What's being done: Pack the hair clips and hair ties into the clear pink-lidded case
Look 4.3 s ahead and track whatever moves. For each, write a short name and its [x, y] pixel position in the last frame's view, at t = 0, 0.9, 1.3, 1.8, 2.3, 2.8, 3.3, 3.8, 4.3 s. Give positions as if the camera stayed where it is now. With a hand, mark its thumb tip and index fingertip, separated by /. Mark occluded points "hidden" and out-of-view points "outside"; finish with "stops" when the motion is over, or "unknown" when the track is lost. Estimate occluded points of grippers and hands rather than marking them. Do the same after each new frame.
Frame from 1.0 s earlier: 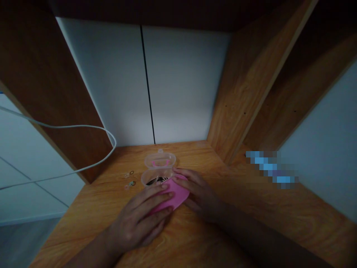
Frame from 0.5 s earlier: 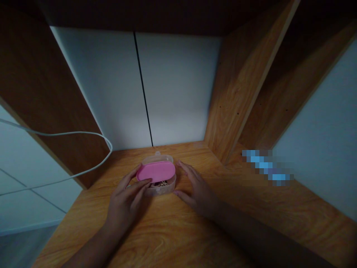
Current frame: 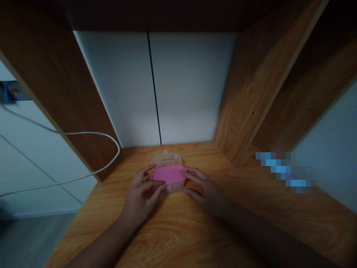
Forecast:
pink oval tray: [169, 175] [172, 177] [171, 177] [172, 177] [173, 178] [173, 176] [178, 174] stops
left hand: [161, 184]/[165, 183] [165, 188]/[162, 172] [162, 185]/[161, 171] [164, 187]/[162, 173] [167, 191]/[164, 177] [165, 190]/[163, 171] [146, 181]/[152, 167] [136, 174]/[136, 177] [136, 172]/[136, 174]
right hand: [187, 191]/[180, 171] [186, 191]/[179, 174] [188, 186]/[178, 180] [189, 186]/[180, 175] [190, 185]/[182, 172] [190, 183]/[182, 171] [190, 183]/[187, 168] stops

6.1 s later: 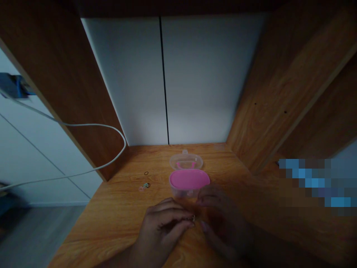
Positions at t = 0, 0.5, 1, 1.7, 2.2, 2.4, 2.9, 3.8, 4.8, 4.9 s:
pale yellow hair tie: [193, 220] [183, 213] [182, 209] [186, 210] [185, 207] [182, 207] [172, 245] hidden [185, 224] [189, 225]
left hand: [192, 220]/[198, 220] [186, 214]/[189, 204] [184, 210]/[189, 207] [185, 212]/[191, 218] [184, 212]/[185, 211] [183, 211]/[188, 200] [184, 219]/[189, 220] [175, 236]/[176, 227] [183, 223]/[182, 226] [189, 226]/[186, 226]
right hand: [205, 222]/[196, 206] [190, 216]/[185, 208] [193, 210]/[191, 206] [192, 214]/[194, 211] [195, 212]/[192, 209] stops

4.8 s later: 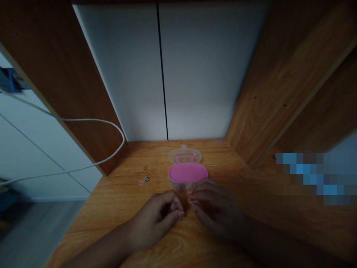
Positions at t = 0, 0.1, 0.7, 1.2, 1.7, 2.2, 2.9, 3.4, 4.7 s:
pale yellow hair tie: [184, 214] [187, 216] [180, 207] [183, 213] [184, 204] [184, 205] [183, 208] [201, 173] [197, 175]
pale yellow hair tie: [191, 201] [192, 200] [192, 202] [191, 205] [188, 205] [186, 205] [185, 208] [201, 174] [197, 175]
left hand: [182, 213]/[181, 216] [187, 216]/[185, 216] [183, 213]/[181, 205] [186, 217]/[184, 215] [187, 209]/[189, 204] [182, 209]/[191, 190] [181, 211]/[191, 192] [172, 197]/[178, 176] [146, 167]/[147, 161]
right hand: [196, 204]/[190, 199] [195, 203]/[191, 199] [191, 205]/[194, 203] [191, 208]/[190, 205] [187, 209]/[184, 203] [186, 208]/[182, 203] [187, 211]/[182, 206] [201, 174]/[201, 173] [201, 175]/[200, 171]

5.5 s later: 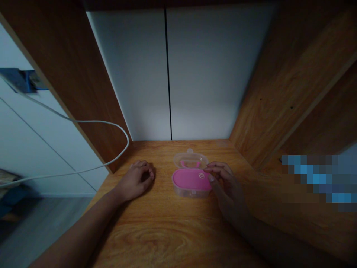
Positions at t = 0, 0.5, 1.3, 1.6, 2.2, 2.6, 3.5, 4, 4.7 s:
black hair ties: [151, 167] [151, 167] [169, 182] [177, 188] [192, 206] [190, 204] [190, 198] stops
left hand: [151, 176]/[152, 179] [145, 174]/[145, 176] [151, 170]/[152, 173] [173, 187]/[173, 189] [188, 205]/[185, 207] [187, 204]/[186, 205] [185, 199]/[181, 200] [184, 199]/[190, 196] [184, 198]/[188, 195]
right hand: [210, 174]/[205, 172] [210, 174]/[204, 173] [211, 175]/[206, 174] [203, 196]/[201, 190] [193, 208]/[190, 204] [195, 205]/[193, 204] [196, 198]/[198, 198] [196, 201]/[198, 200] [198, 200]/[195, 198]

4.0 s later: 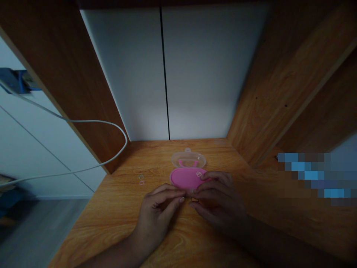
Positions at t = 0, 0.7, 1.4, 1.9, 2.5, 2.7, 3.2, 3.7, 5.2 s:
black hair ties: [187, 197] [187, 196] [187, 198] [186, 199] [203, 175] [202, 177] [199, 183] stops
light green hair ties: [141, 176] [141, 176] [141, 176] [141, 176] [141, 176] [141, 176] [141, 176] hidden [186, 201]
left hand: [182, 198]/[188, 194] [182, 197]/[186, 194] [185, 202]/[193, 192] [183, 205]/[188, 181] [172, 199]/[180, 181] [162, 187]/[167, 178] [136, 164]/[136, 166] [141, 174]/[139, 176] [183, 199]/[184, 198]
right hand: [193, 200]/[195, 198] [196, 198]/[192, 196] [189, 202]/[190, 195] [188, 203]/[188, 197] [203, 175]/[204, 175] [202, 178]/[204, 178] [206, 179]/[205, 177] [206, 203]/[199, 202] [192, 202]/[191, 199]

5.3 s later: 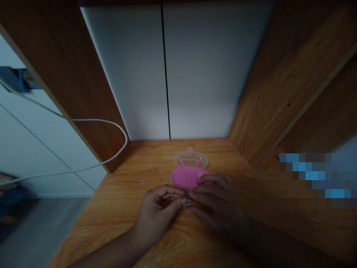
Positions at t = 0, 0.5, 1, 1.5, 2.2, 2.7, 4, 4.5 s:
light green hair ties: [188, 202] [188, 197] [189, 201] [189, 202] [187, 200] [198, 185] [195, 178] [195, 178]
left hand: [186, 199]/[185, 198] [185, 196]/[181, 193] [188, 205]/[181, 200] [185, 206]/[185, 188] [182, 204]/[185, 188] [175, 192]/[179, 179] [152, 184]/[154, 174] [148, 180]/[149, 181]
right hand: [192, 203]/[190, 197] [195, 198]/[195, 199] [193, 202]/[197, 202] [191, 203]/[190, 199] [191, 201]/[190, 198] [199, 188]/[198, 187] [211, 172]/[201, 172] [212, 174]/[203, 175]

